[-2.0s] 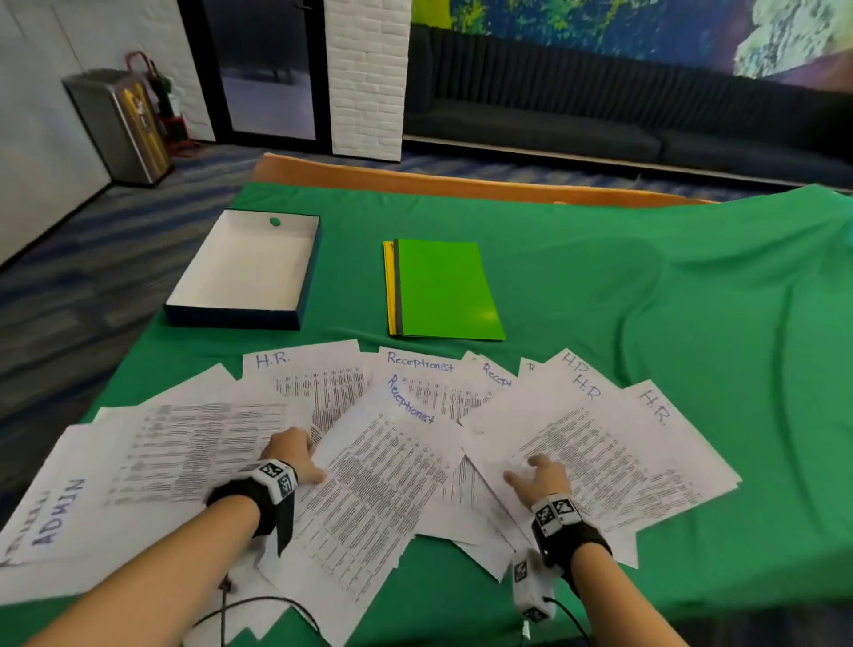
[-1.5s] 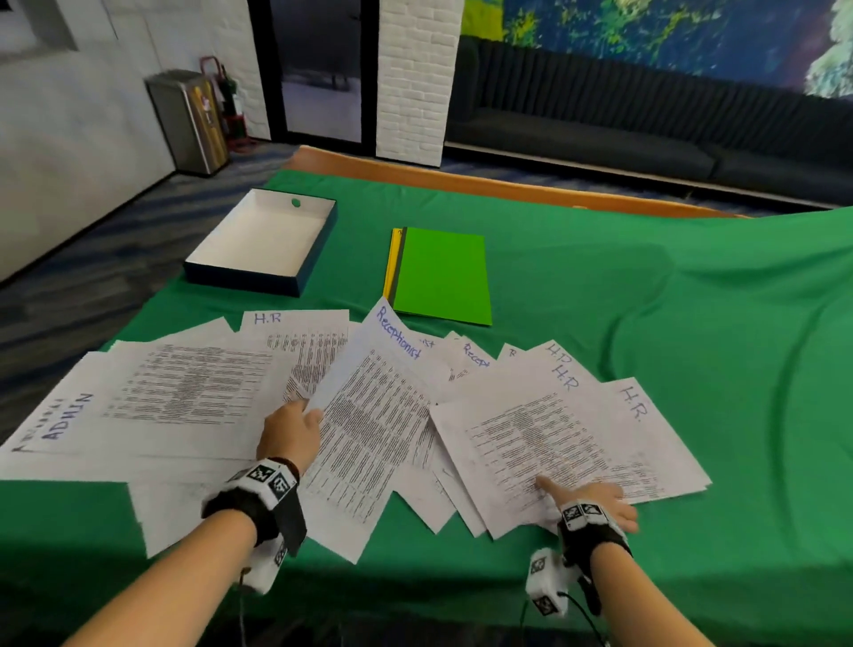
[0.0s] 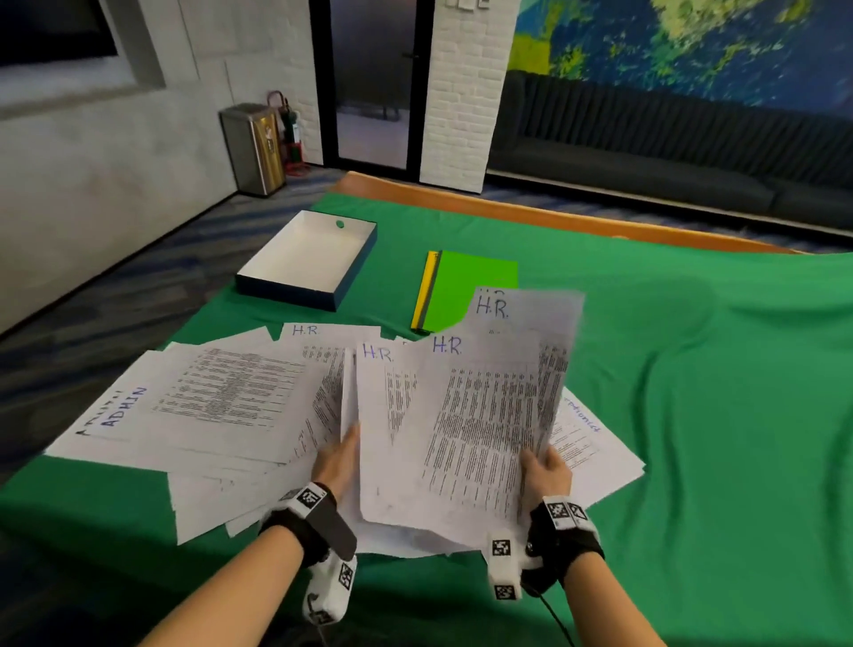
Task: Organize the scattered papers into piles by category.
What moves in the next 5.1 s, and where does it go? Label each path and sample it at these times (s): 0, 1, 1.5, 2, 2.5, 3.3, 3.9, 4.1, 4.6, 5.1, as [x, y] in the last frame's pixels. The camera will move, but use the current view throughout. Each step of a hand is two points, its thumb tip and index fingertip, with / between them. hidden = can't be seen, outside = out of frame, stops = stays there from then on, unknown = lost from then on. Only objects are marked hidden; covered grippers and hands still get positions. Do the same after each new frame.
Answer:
stack of papers headed H.R.: [469, 427] [445, 465] [446, 456] [473, 397] [455, 431] [592, 488] [623, 496] [615, 494] [617, 494] [572, 493]
sheet headed Receptionist: [352, 434] [361, 433] [354, 444] [392, 351] hidden hidden hidden hidden hidden hidden
sheet headed Receptionist: [491, 403] [491, 403] [491, 403] [491, 403] [491, 403] [491, 403] [491, 403] [491, 403] [491, 418] [471, 378]
left hand: [360, 421]/[354, 437] [382, 478]/[368, 461] [397, 455]/[345, 447] [422, 397]/[403, 378] [418, 366]/[405, 353] [443, 495]/[443, 474] [432, 502]/[434, 470] [487, 559]/[482, 486] [486, 502]/[493, 494] [411, 427]/[409, 422]
right hand: [526, 453]/[529, 443] [515, 450]/[519, 468] [495, 491]/[487, 472] [490, 421]/[500, 406] [475, 407]/[487, 385] [621, 542]/[619, 556] [632, 552]/[631, 566] [634, 553]/[636, 563] [633, 553]/[634, 566] [602, 541]/[601, 544]

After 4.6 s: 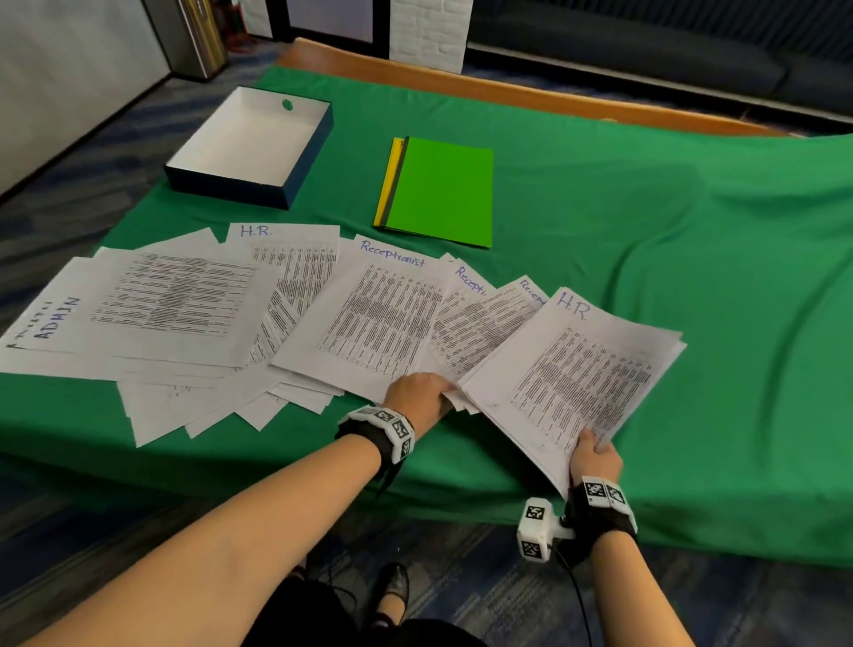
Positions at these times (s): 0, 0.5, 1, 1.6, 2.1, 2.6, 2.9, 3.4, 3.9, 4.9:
stack of papers headed H.R.: [576, 382] [533, 382] [513, 383] [502, 389] [502, 385] [492, 376] [492, 372] [454, 359] [418, 350] [406, 357]
sheet headed Receptionist: [460, 317] [437, 279] [485, 358] [487, 371] [491, 366] [481, 361] [489, 350] hidden hidden hidden
sheets headed Receptionist: [373, 320] [373, 320] [373, 320] [373, 320] [373, 320] [302, 299] [362, 288] [428, 334] [377, 319] [345, 316]
left hand: [448, 394]/[456, 387] [367, 324]/[366, 320] [447, 447]/[466, 437] [366, 415]/[330, 359] [356, 388]/[343, 350] [330, 355]/[337, 338] [388, 384]/[418, 353] [410, 444]/[421, 430] [177, 369]/[154, 366] [140, 347]/[41, 373]
right hand: [586, 432]/[586, 443] [558, 423]/[558, 426] [523, 378]/[508, 403] [529, 420]/[545, 416] [525, 423]/[540, 411] [518, 419]/[531, 409] [502, 405]/[508, 390] [478, 398]/[481, 383] [449, 386]/[457, 376] [429, 388]/[441, 390]

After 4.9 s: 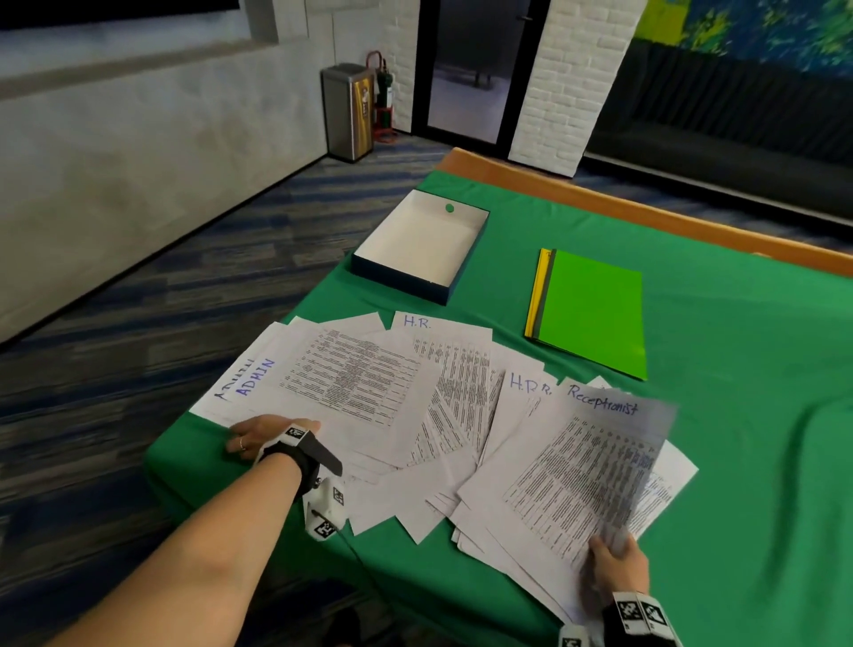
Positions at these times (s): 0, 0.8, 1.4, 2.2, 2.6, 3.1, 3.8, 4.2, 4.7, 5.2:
stack of papers headed H.R.: [560, 491] [560, 484] [615, 411] [536, 420] [524, 449] [521, 462] [478, 428] [441, 457] [432, 460] [422, 458]
sheets headed Receptionist: [580, 480] [581, 478] [621, 384] hidden hidden hidden hidden hidden hidden hidden
bunch of papers headed ADMIN: [327, 387] [353, 395] [476, 370] [502, 431] [510, 468] [505, 474] [476, 447] [440, 470] [425, 472] [417, 471]
papers headed ADMIN and H.R.: hidden hidden [362, 387] [362, 387] [362, 387] [393, 379] [416, 373] hidden hidden hidden
sheet headed Receptionist: [666, 478] [666, 478] [666, 478] [666, 478] [666, 478] [666, 478] [666, 478] [666, 478] [617, 466] [627, 374]
left hand: [322, 427]/[242, 435] [302, 422]/[263, 402] [400, 352]/[389, 335] [442, 405]/[432, 381] [363, 429]/[311, 414] [343, 421]/[320, 412] [394, 399]/[387, 407] [402, 473]/[370, 432] [377, 466]/[358, 436] [367, 462]/[362, 427]
right hand: [588, 538]/[598, 541] [591, 538]/[601, 536] [592, 471]/[594, 462] [524, 463]/[538, 454] [554, 502]/[556, 494] [551, 507]/[554, 502] [528, 463]/[525, 461] [499, 461]/[492, 466] [577, 490]/[642, 511] [605, 416]/[613, 407]

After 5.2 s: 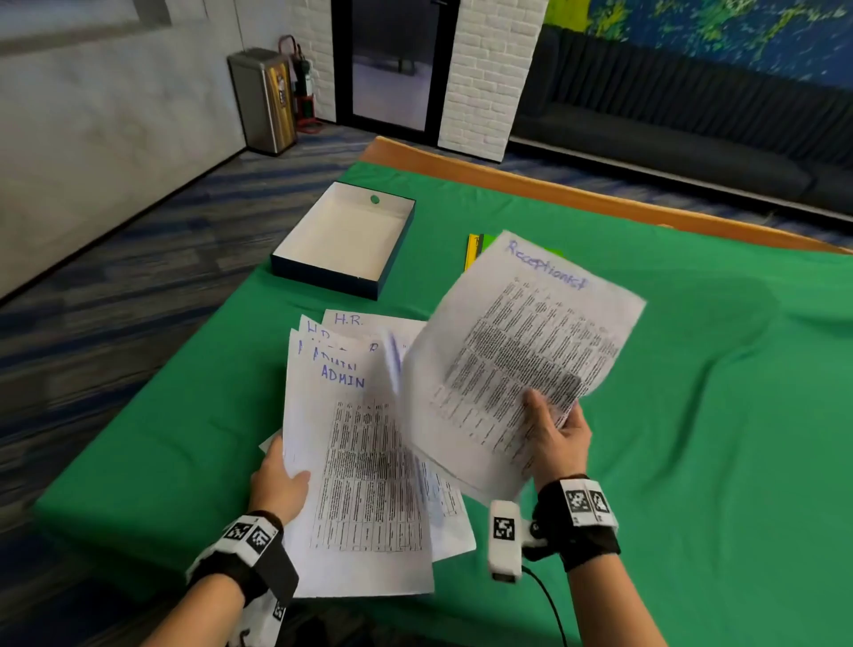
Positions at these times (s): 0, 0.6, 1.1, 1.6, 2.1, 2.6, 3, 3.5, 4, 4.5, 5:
stack of papers headed H.R.: [360, 460] [380, 464] [435, 422] [449, 459] [490, 471] [488, 470] [475, 464] [464, 458] [463, 415] [485, 339] [446, 378]
sheet headed Receptionist: [517, 360] [371, 479] [398, 447] [422, 468] [471, 469] [471, 470] [465, 472] hidden hidden hidden hidden
bunch of papers headed H.R.: [373, 331] [373, 331] [373, 331] [373, 331] [373, 331] [371, 394] [341, 237] [455, 445] [456, 422] hidden hidden
left hand: [301, 474]/[293, 437] [349, 477]/[317, 450] [369, 439]/[356, 417] [405, 452]/[393, 412] [340, 449]/[289, 405] [328, 423]/[321, 413] [306, 313]/[287, 306] [408, 496]/[388, 453] [410, 412]/[355, 384] [439, 328]/[410, 300] [408, 357]/[393, 340]
right hand: [529, 395]/[535, 385] [439, 472]/[438, 447] [463, 466]/[486, 452] [484, 496]/[500, 482] [539, 515]/[549, 511] [536, 514]/[549, 509] [528, 501]/[542, 494] [499, 444]/[524, 459] [510, 443]/[532, 447] [505, 360]/[521, 343] [467, 385]/[492, 369]

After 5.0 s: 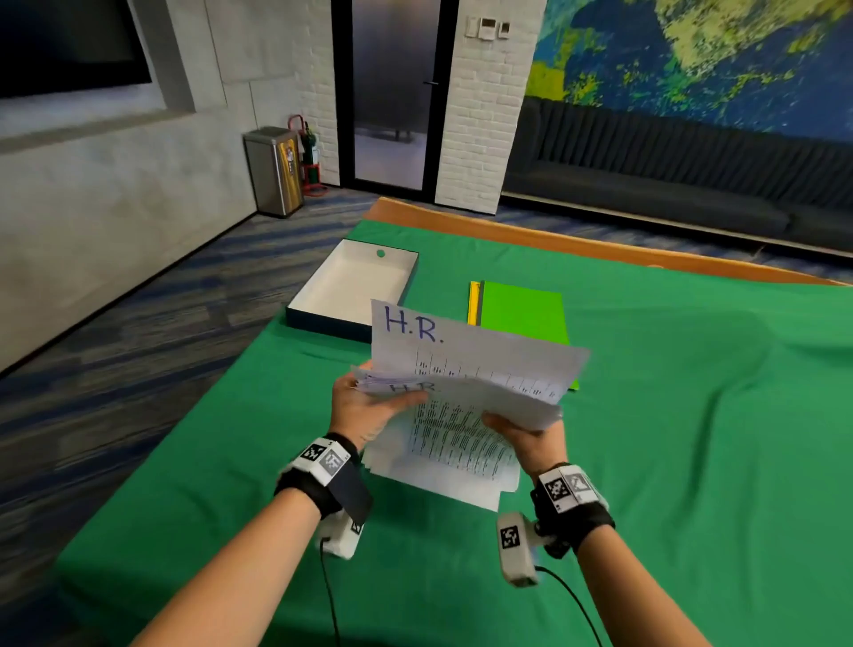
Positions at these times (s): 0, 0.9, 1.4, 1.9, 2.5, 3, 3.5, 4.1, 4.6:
stack of papers headed H.R.: [460, 414] [452, 375] [432, 393] [439, 360] [429, 384] [419, 459] [406, 476] [411, 479] [424, 482]
left hand: [423, 394]/[409, 379] [406, 349]/[402, 320] [389, 345]/[391, 321] [407, 323]/[398, 308] [398, 396]/[380, 391] [368, 454]/[361, 444] [318, 483]/[319, 458] [338, 461]/[338, 454] [359, 475]/[343, 469]
right hand: [480, 420]/[502, 404] [486, 395]/[501, 369] [479, 383]/[477, 368] [476, 358]/[493, 346] [475, 368]/[484, 371] [454, 485]/[457, 481] [490, 508]/[488, 508] [475, 513]/[477, 506] [476, 508]/[488, 502]

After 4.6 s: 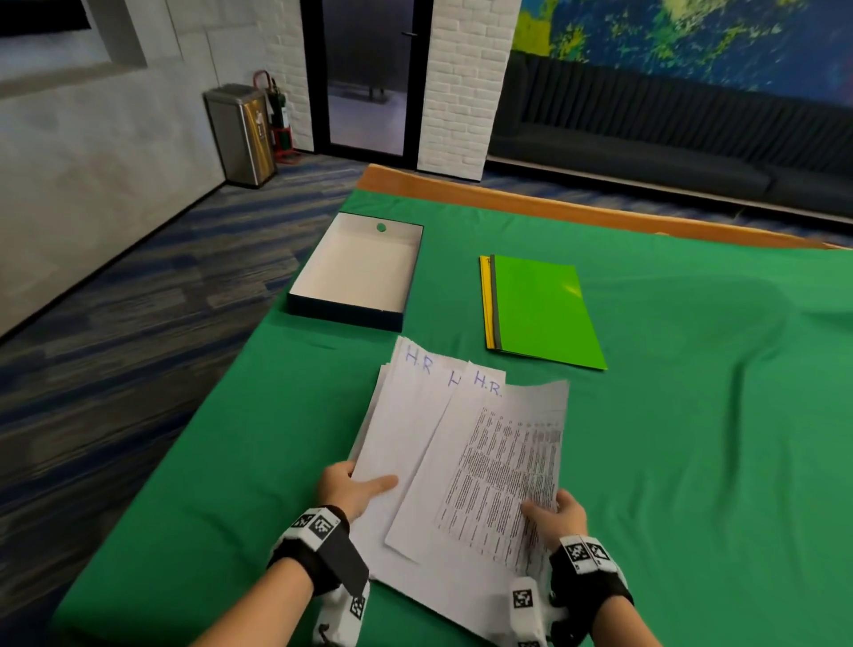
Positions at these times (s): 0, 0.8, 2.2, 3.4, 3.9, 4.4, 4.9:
stack of papers headed H.R.: [467, 483] [500, 466] [458, 413] [446, 437] [558, 396] [426, 460] [490, 384]
left hand: [398, 481]/[380, 476] [343, 475]/[325, 443] [394, 428]/[379, 420] [390, 432]/[358, 443] [362, 431]/[347, 411] [396, 460]/[339, 421] [410, 410]/[401, 403]
right hand: [523, 506]/[532, 497] [561, 486]/[572, 477] [481, 471]/[490, 470] [488, 470]/[492, 470] [584, 413]/[586, 426] [463, 459]/[476, 452] [492, 453]/[503, 437]

